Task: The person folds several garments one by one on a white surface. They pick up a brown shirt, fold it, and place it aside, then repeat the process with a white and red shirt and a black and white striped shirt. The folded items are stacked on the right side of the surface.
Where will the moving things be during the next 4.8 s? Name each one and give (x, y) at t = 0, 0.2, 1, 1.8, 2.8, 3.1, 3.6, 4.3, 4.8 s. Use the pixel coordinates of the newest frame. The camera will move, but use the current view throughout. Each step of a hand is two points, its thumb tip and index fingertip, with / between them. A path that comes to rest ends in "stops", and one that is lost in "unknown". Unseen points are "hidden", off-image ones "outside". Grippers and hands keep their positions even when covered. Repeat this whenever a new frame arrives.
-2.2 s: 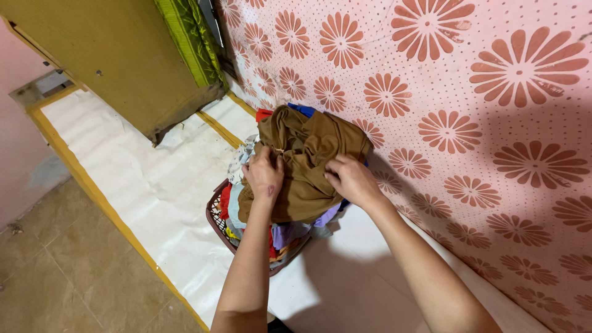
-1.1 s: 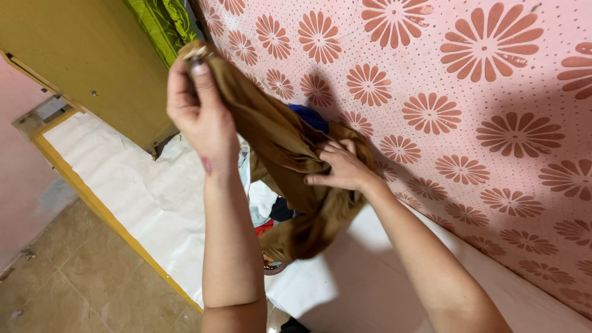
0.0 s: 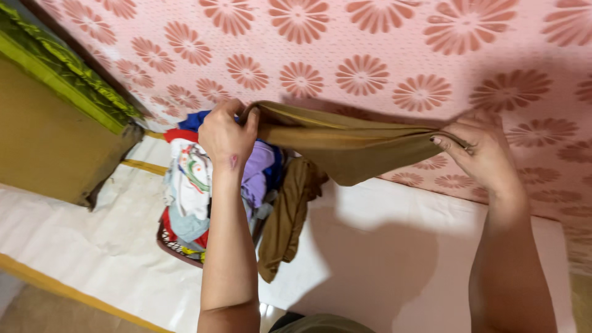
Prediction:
brown shorts: (347, 148) (382, 158) (387, 197) (411, 205) (508, 200) (591, 222) (477, 242) (441, 227) (436, 228)
left hand: (252, 111)/(242, 117) (296, 127)/(291, 126) (335, 176)/(333, 170) (343, 172)/(340, 168) (427, 114)/(434, 110) (489, 113)/(503, 100) (411, 168)/(418, 165) (388, 163)/(389, 159) (382, 161)/(382, 156)
right hand: (436, 140)/(439, 132) (472, 168)/(466, 163) (436, 244)/(432, 233) (481, 232)/(487, 230) outside outside (462, 317)/(470, 309) (395, 281)/(393, 275) (381, 279)/(377, 273)

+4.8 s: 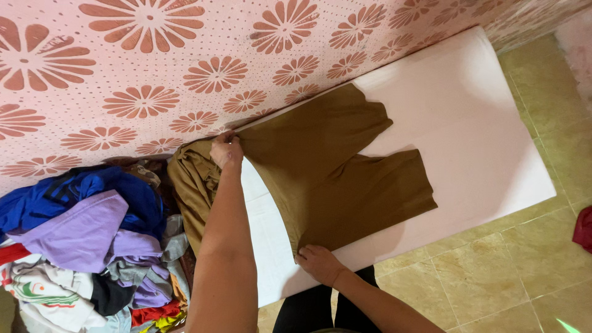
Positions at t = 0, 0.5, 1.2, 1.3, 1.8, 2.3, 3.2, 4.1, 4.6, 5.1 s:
brown shorts: (328, 176) (328, 178) (326, 188) (326, 189) (323, 189) (316, 157) (311, 135) (298, 144) (283, 152) (296, 151)
left hand: (236, 139)/(233, 133) (243, 153)/(238, 149) (288, 255)/(283, 256) (297, 261)/(290, 260) (294, 266)/(292, 263) (251, 194)/(250, 186) (252, 161)/(246, 167) (256, 192)/(251, 196) (239, 211)/(235, 213) (297, 188)/(292, 183)
right hand: (306, 264)/(300, 260) (316, 250)/(312, 241) (417, 217)/(431, 206) (414, 216)/(428, 208) (410, 210)/(410, 209) (396, 133)/(391, 126) (369, 105)/(371, 100) (235, 151)/(223, 144) (214, 164)/(207, 162) (258, 141)/(265, 133)

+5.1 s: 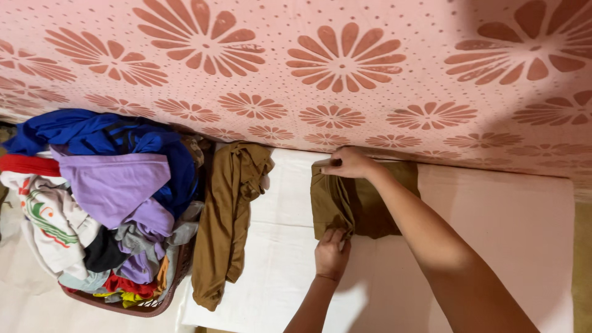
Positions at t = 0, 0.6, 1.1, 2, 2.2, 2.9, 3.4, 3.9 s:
brown shorts: (363, 201) (370, 198) (363, 197) (335, 200) (346, 197) stops
left hand: (347, 239)/(344, 231) (336, 232)/(321, 226) (323, 232)/(317, 233) (348, 242)/(345, 233) (367, 240)/(366, 230) (363, 238)/(353, 235) (354, 227)/(350, 236) (355, 222)/(349, 220)
right hand: (327, 173)/(336, 167) (332, 169)/(316, 162) (314, 172)/(314, 174) (339, 171)/(340, 167) (364, 169)/(358, 157) (357, 174)/(355, 158) (360, 172)/(358, 158) (360, 172)/(359, 160)

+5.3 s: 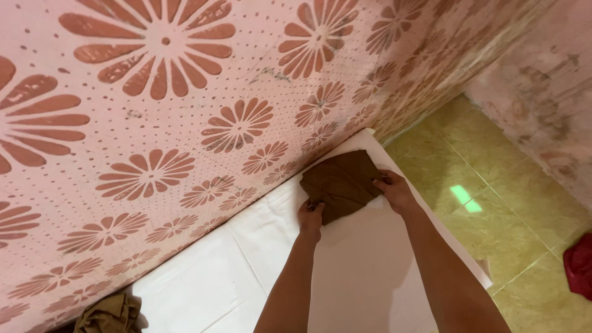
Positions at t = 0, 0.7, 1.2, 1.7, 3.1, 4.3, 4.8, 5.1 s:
brown shorts: (340, 185) (343, 195) (328, 212) stops
brown shorts with gathered waistband: (109, 314) (109, 314) (109, 314) (109, 314) outside outside outside outside
left hand: (323, 203)/(316, 196) (303, 244)/(303, 239) (227, 329)/(228, 322) outside outside outside/(127, 330) outside/(110, 328) outside
right hand: (375, 182)/(374, 173) (364, 188)/(370, 175) (290, 252)/(289, 244) outside outside outside outside/(205, 326) (237, 323)/(236, 305)

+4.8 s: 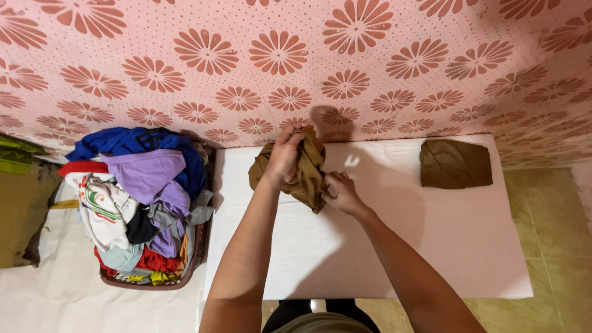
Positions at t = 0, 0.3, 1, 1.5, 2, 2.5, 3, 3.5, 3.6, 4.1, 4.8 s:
brown shorts with gathered waistband: (298, 171) (293, 169) (327, 171) (313, 179) (319, 182) (323, 178) (335, 176) (338, 179) (342, 177) (350, 176) (360, 177)
left hand: (302, 133)/(308, 125) (249, 127)/(251, 119) (275, 152)/(272, 144) (307, 157)/(305, 153) (305, 170)/(303, 166) (260, 175)/(261, 167) (275, 150)/(279, 139) (289, 161)/(293, 148) (299, 155)/(302, 143) (309, 146)/(316, 129) (313, 139)/(315, 124)
right hand: (323, 198)/(323, 182) (341, 198)/(346, 187) (401, 170)/(401, 170) (349, 194)/(352, 184) (358, 184)/(355, 180) (406, 173)/(406, 168) (412, 173)/(406, 165) (407, 183)/(410, 176) (427, 175)/(429, 172) (419, 185)/(419, 176) (446, 187)/(444, 186)

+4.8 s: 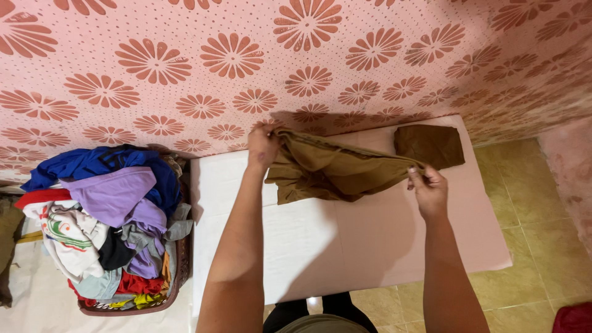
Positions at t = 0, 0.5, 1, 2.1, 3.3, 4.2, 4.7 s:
brown shorts with gathered waistband: (328, 168) (364, 159) (348, 163) (444, 153) (341, 198) (334, 206) (339, 213)
left hand: (280, 136)/(280, 122) (330, 111)/(333, 102) (319, 113)/(324, 102) (394, 55)/(403, 33) (258, 173)/(250, 166) (289, 242)/(275, 233) (293, 260)/(284, 258)
right hand: (410, 169)/(408, 168) (459, 170)/(459, 164) (416, 181)/(414, 178) (569, 205)/(573, 204) (294, 258)/(290, 249) (408, 235)/(409, 227) (419, 242)/(441, 235)

